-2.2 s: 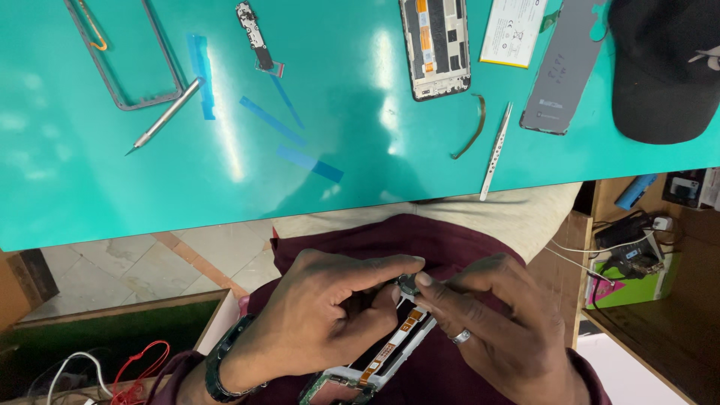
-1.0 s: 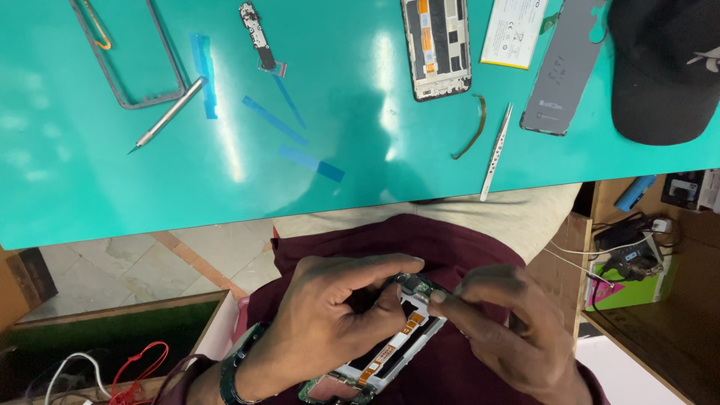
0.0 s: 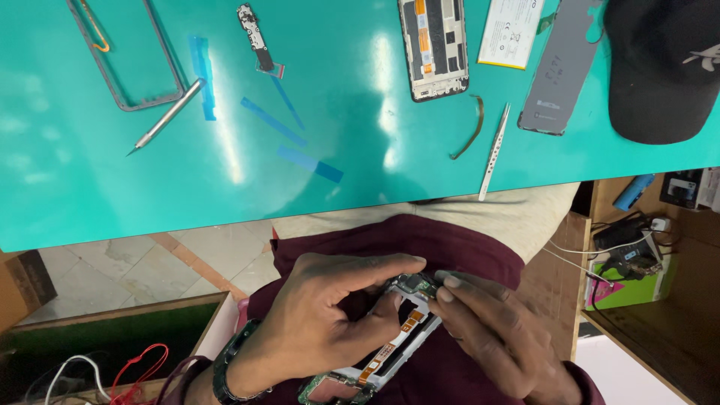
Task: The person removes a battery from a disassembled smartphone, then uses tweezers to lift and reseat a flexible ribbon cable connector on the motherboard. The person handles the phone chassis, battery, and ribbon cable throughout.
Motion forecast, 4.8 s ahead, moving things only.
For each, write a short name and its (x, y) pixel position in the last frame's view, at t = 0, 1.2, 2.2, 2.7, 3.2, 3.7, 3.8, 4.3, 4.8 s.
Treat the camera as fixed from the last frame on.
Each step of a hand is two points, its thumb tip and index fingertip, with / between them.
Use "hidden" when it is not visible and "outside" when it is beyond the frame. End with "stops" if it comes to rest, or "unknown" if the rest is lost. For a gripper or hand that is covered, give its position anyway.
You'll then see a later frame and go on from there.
phone chassis with motherboard: (375, 349) (373, 349) (374, 347) (375, 346) (380, 348) (386, 344) (386, 345) (393, 342) (392, 340)
small green circuit board: (417, 286) (421, 286) (418, 283) (418, 283) (422, 284) (422, 275) stops
left hand: (397, 299)/(419, 257) (399, 303)/(424, 258) (396, 298)/(413, 256) (400, 305)/(415, 256) (406, 311)/(428, 254) (392, 315)/(419, 243) (392, 317)/(419, 243) (409, 300)/(423, 233) (413, 294)/(420, 242)
right hand: (436, 306)/(445, 290) (433, 304)/(448, 290) (431, 299)/(449, 283) (430, 302)/(440, 271) (428, 304)/(434, 265) (430, 284)/(441, 257) (428, 286)/(439, 258) (437, 286)/(435, 257) (438, 282)/(432, 256)

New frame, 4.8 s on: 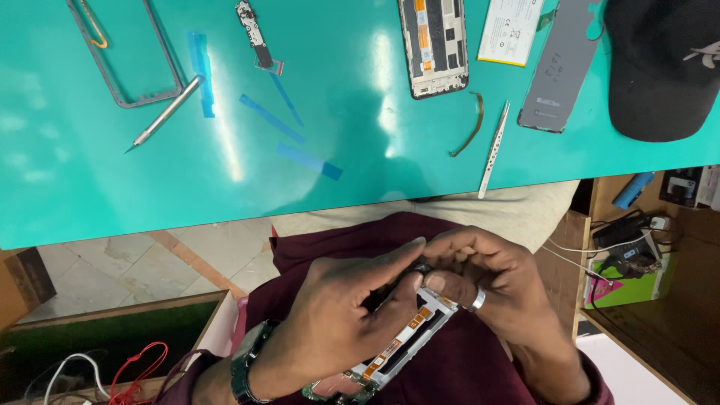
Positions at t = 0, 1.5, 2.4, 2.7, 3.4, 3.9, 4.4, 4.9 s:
phone chassis with motherboard: (391, 337) (424, 314) (397, 341) (386, 344) (383, 342) stops
small green circuit board: (421, 269) (433, 279) (432, 283) (426, 280) (423, 282) (424, 282) (421, 275) (420, 273)
left hand: (413, 292)/(420, 239) (418, 301)/(423, 243) (419, 300)/(424, 255) (412, 296)/(414, 253) (404, 293)/(408, 255) (409, 300)/(410, 256) (403, 290)/(408, 245) (401, 289)/(411, 246)
right hand: (438, 280)/(431, 254) (433, 293)/(422, 271) (445, 297)/(436, 265) (439, 296)/(435, 264) (442, 302)/(457, 283) (441, 302)/(465, 299) (442, 292)/(460, 284) (431, 291)/(427, 260)

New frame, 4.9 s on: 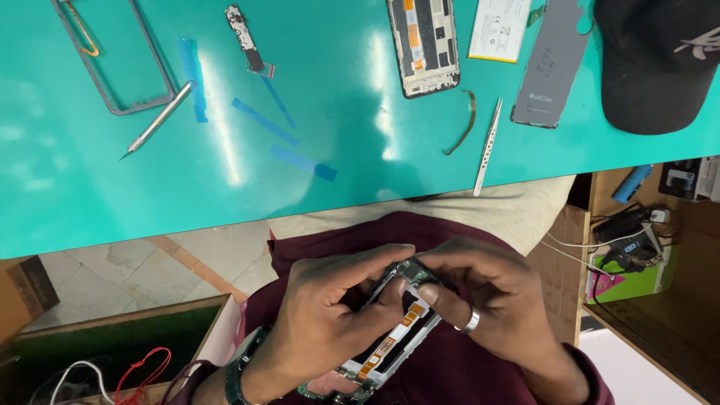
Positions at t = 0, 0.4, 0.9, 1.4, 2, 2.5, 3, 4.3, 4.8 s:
phone chassis with motherboard: (378, 340) (380, 343) (382, 345) (383, 341) (386, 334) (394, 340) (393, 346) (396, 346) (396, 353)
small green circuit board: (416, 272) (418, 273) (422, 276) (419, 272) (423, 260) (422, 258) (419, 259) hidden hidden
left hand: (397, 289)/(405, 246) (412, 310)/(413, 254) (420, 309)/(424, 256) (405, 299)/(415, 245) (405, 293)/(422, 229) (400, 289)/(419, 235) (404, 295)/(420, 247) (398, 296)/(409, 257) (399, 307)/(414, 261)
right hand: (428, 290)/(423, 259) (430, 294)/(426, 274) (434, 294)/(434, 279) (435, 295)/(428, 270) (436, 278)/(426, 254) (435, 267)/(422, 244) (430, 277)/(411, 249) (419, 282)/(407, 246) (436, 293)/(414, 241)

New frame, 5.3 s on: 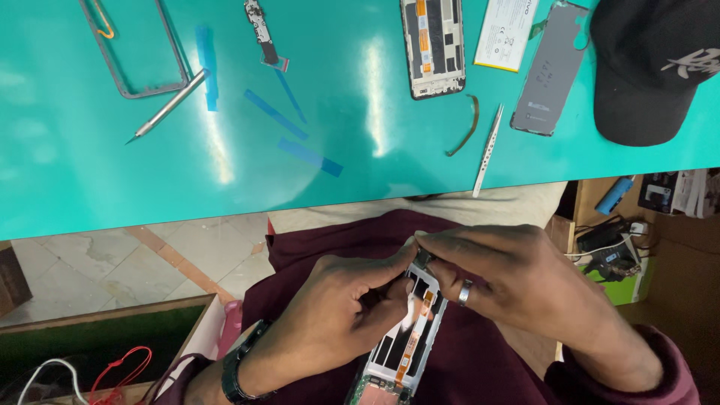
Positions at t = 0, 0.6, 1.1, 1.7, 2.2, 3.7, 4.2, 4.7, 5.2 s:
phone chassis with motherboard: (403, 340) (404, 335) (404, 336) (403, 338) (406, 340) (405, 343) (414, 344) (427, 350) (428, 349)
metal tweezers: (488, 151) (487, 145) (481, 279) (480, 293) (476, 295) (476, 296) (517, 283) (536, 245) (572, 317)
small green circuit board: (422, 259) (426, 263) (416, 264) (419, 265) (424, 267) (427, 271) (429, 273) (456, 286) (458, 285)
left hand: (402, 302)/(420, 244) (397, 301)/(420, 239) (399, 285)/(407, 251) (400, 287)/(408, 251) (404, 293)/(415, 251) (410, 290)/(420, 255) (411, 303)/(425, 248) (438, 313)/(463, 261) (442, 315)/(459, 257)
right hand: (441, 280)/(423, 241) (482, 154)/(497, 142) (490, 309)/(477, 274) (476, 318)/(460, 280) (474, 320)/(460, 283) (461, 310)/(458, 279) (503, 304)/(488, 265) (505, 297)/(490, 257) (574, 272)/(559, 251)

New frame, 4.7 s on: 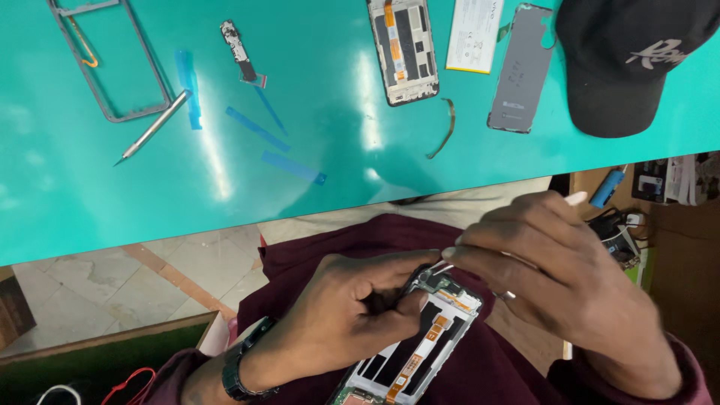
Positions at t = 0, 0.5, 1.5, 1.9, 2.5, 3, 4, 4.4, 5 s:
phone chassis with motherboard: (409, 347) (410, 345) (337, 389) (338, 391) (340, 394) (341, 395) (342, 397) (343, 398) (358, 359)
metal tweezers: (506, 236) (543, 302) (485, 299) (477, 316) (491, 302) (474, 311) (454, 292) (444, 294) (533, 358)
small green circuit board: (435, 281) (436, 280) (417, 362) (419, 367) (424, 372) (425, 375) (429, 380) (429, 381) (417, 292)
left hand: (419, 309)/(441, 257) (423, 311)/(436, 253) (389, 374)/(422, 356) (396, 377)/(417, 371) (399, 385)/(417, 376) (404, 381)/(400, 375) (412, 389)/(390, 378) (409, 388)/(420, 380) (393, 306)/(426, 265)
right hand: (484, 290)/(465, 251) (546, 260)/(531, 241) (444, 347)/(448, 316) (431, 358)/(441, 327) (448, 347)/(458, 312) (428, 361)/(436, 337) (431, 342)/(433, 316) (430, 342)/(431, 315) (478, 346)/(528, 338)

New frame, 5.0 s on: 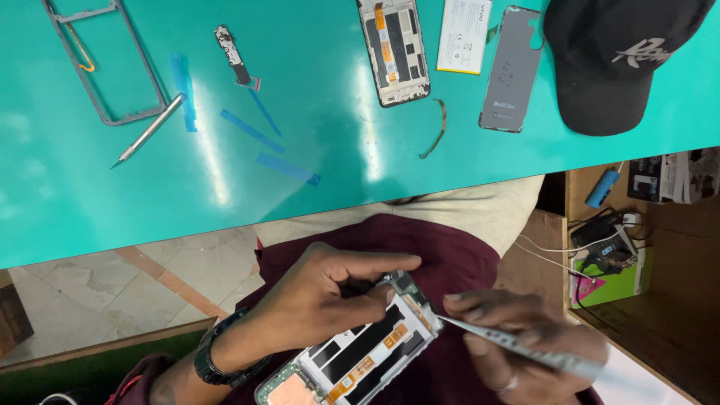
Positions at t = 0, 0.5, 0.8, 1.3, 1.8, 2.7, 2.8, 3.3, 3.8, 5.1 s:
phone chassis with motherboard: (351, 356) (356, 358) (360, 362) (362, 366) (369, 366) (368, 346) (369, 345) (373, 348) stops
metal tweezers: (520, 345) (502, 364) (506, 365) (509, 374) (526, 356) (451, 129) stops
small green circuit board: (409, 288) (411, 287) (415, 291) (416, 297) (420, 297) (417, 276) (416, 275) (422, 273) (460, 265) (413, 274)
left hand: (386, 302)/(419, 261) (395, 300)/(423, 261) (398, 304)/(426, 267) (400, 313)/(428, 275) (401, 311)/(432, 271) (400, 291)/(425, 249) (399, 292)/(422, 250) (391, 304)/(420, 241) stops
right hand: (470, 340)/(519, 331) (443, 343)/(470, 331) (445, 341)/(480, 330) (447, 345)/(479, 337) (475, 346)/(505, 328) (459, 178)/(473, 160) (458, 270)/(464, 230) (442, 282)/(445, 259) (475, 278)/(486, 257) (433, 296)/(424, 263)

